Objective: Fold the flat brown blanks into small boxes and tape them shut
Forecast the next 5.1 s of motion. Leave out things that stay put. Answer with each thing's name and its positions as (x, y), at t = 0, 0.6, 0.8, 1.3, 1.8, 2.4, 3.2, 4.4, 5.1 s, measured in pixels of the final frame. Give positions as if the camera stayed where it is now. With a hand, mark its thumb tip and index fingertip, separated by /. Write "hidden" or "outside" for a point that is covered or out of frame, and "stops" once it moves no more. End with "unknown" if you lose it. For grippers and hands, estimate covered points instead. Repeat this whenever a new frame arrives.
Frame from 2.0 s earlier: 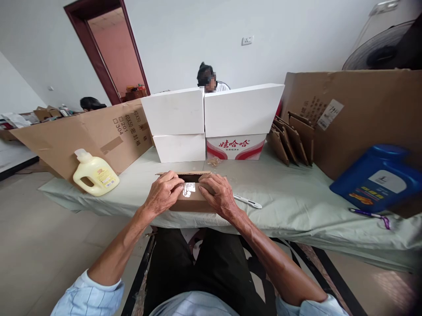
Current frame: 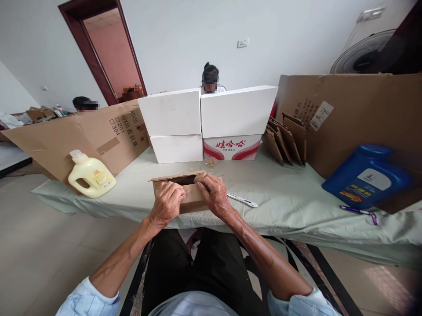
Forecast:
small brown cardboard box: (185, 194) (185, 193) (183, 194) (185, 191) (184, 185) (184, 185) (184, 185) (190, 188) (186, 187)
piece of clear tape: (183, 190) (169, 187) (164, 185) (164, 181) (176, 185) (180, 196) (189, 192) (211, 163) (213, 162)
left hand: (182, 193)/(184, 199) (169, 186)/(168, 189) (162, 181)/(160, 183) (152, 172)/(159, 176) (172, 180)/(175, 182) (184, 189)/(178, 196) (187, 190)/(188, 195) (172, 180)/(177, 172) (160, 176)/(164, 175)
right hand: (199, 181)/(197, 187) (199, 177)/(196, 183) (198, 177)/(196, 182) (200, 173)/(196, 167) (181, 190)/(180, 191) (188, 193)/(182, 196) (190, 194)/(190, 189) (213, 162)/(212, 163) (216, 156)/(212, 157)

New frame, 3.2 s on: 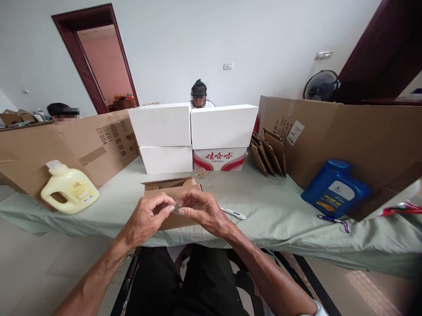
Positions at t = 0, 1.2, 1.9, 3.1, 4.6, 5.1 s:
small brown cardboard box: (173, 197) (178, 199) (175, 199) (175, 203) (241, 159) (267, 146)
piece of clear tape: (177, 207) (200, 175) stops
left hand: (174, 205)/(175, 210) (159, 193)/(165, 184) (147, 189)/(152, 188) (163, 206)/(163, 194) (160, 183)/(152, 172) unknown
right hand: (177, 210)/(178, 204) (202, 173)/(201, 173) (204, 167)/(201, 168) (186, 206)/(187, 205) (254, 189)/(251, 187) (268, 159)/(267, 162)

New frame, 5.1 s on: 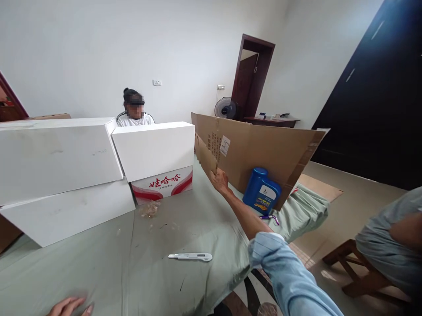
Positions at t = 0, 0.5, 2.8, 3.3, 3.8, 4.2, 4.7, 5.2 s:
small brown cardboard box: (206, 160) (198, 173) stops
small brown cardboard box: (8, 233) (8, 233) hidden outside outside hidden hidden hidden
right hand: (210, 172)/(210, 175) (201, 182)/(205, 178) unknown

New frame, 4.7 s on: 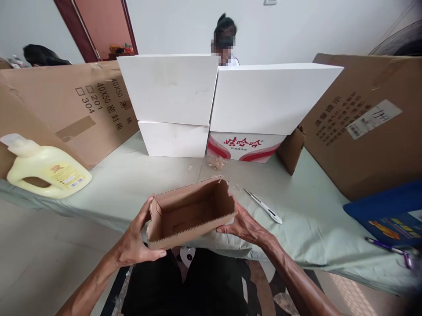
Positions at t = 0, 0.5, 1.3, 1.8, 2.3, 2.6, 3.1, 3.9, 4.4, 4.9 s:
small brown cardboard box: (191, 213) (195, 213) (190, 199) (188, 198) (188, 197) (187, 199) (182, 198) (178, 198) (183, 196) (186, 197)
white utility knife: (264, 207) (264, 207) (264, 207) (259, 201) (263, 175) (206, 185) (187, 188) (178, 187) (186, 183) (236, 175)
left hand: (164, 245)/(150, 195) (165, 257)/(155, 197) (156, 213)/(147, 175) (156, 205)/(152, 180) stops

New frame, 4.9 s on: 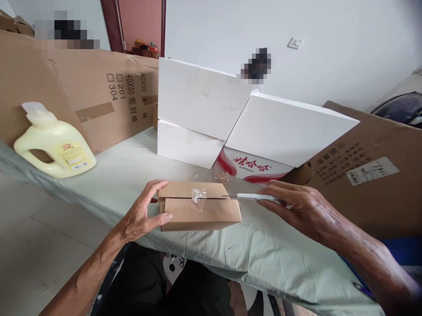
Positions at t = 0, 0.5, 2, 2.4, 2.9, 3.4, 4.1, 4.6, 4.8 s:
small brown cardboard box: (198, 207) (198, 207) (195, 215) (196, 214) (191, 212) (191, 213) (188, 234) stops
white utility knife: (254, 197) (247, 231) (254, 243) stops
piece of clear tape: (198, 198) (198, 198) (198, 198) (198, 206) (178, 187) (170, 178) (182, 215) (186, 217) (191, 221)
left hand: (170, 211)/(169, 183) (162, 193)/(166, 184) (197, 204)/(200, 210) (200, 202)/(203, 213) (183, 183)/(183, 185) (174, 177)/(179, 181) (191, 228)/(191, 220) (200, 226)/(197, 229) (204, 223)/(198, 236)
right hand: (259, 198)/(257, 196) (250, 230)/(249, 228) (219, 204)/(214, 207) (219, 204)/(213, 207) (220, 204)/(218, 210) (221, 206)/(220, 190) (225, 232)/(222, 226) (227, 237)/(223, 231) (227, 237)/(225, 231)

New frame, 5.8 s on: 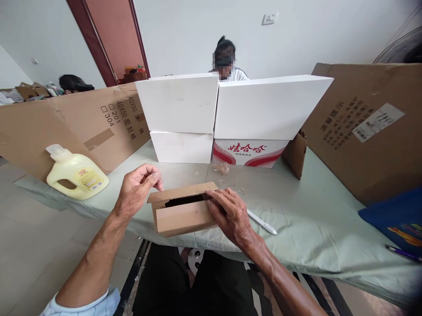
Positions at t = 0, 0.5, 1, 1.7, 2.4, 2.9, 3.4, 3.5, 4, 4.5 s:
piece of clear tape: (158, 182) (153, 199) (161, 249) (171, 307) (172, 300) (179, 304) (177, 298) (178, 297) (177, 293) (183, 293)
left hand: (163, 171)/(159, 179) (155, 194)/(153, 194) (168, 246)/(166, 231) outside/(175, 276) (163, 308)/(174, 271) (176, 312)/(177, 288) (174, 309)/(181, 277) (176, 303)/(181, 278) (171, 297)/(175, 276) (178, 301)/(188, 301)
right hand: (210, 199)/(204, 194) (211, 190)/(207, 179) (162, 282)/(163, 250) outside (184, 309)/outside (191, 310)/outside (179, 313)/(171, 314) (178, 309)/(176, 298) (177, 304)/(186, 306) (177, 298)/(190, 287)

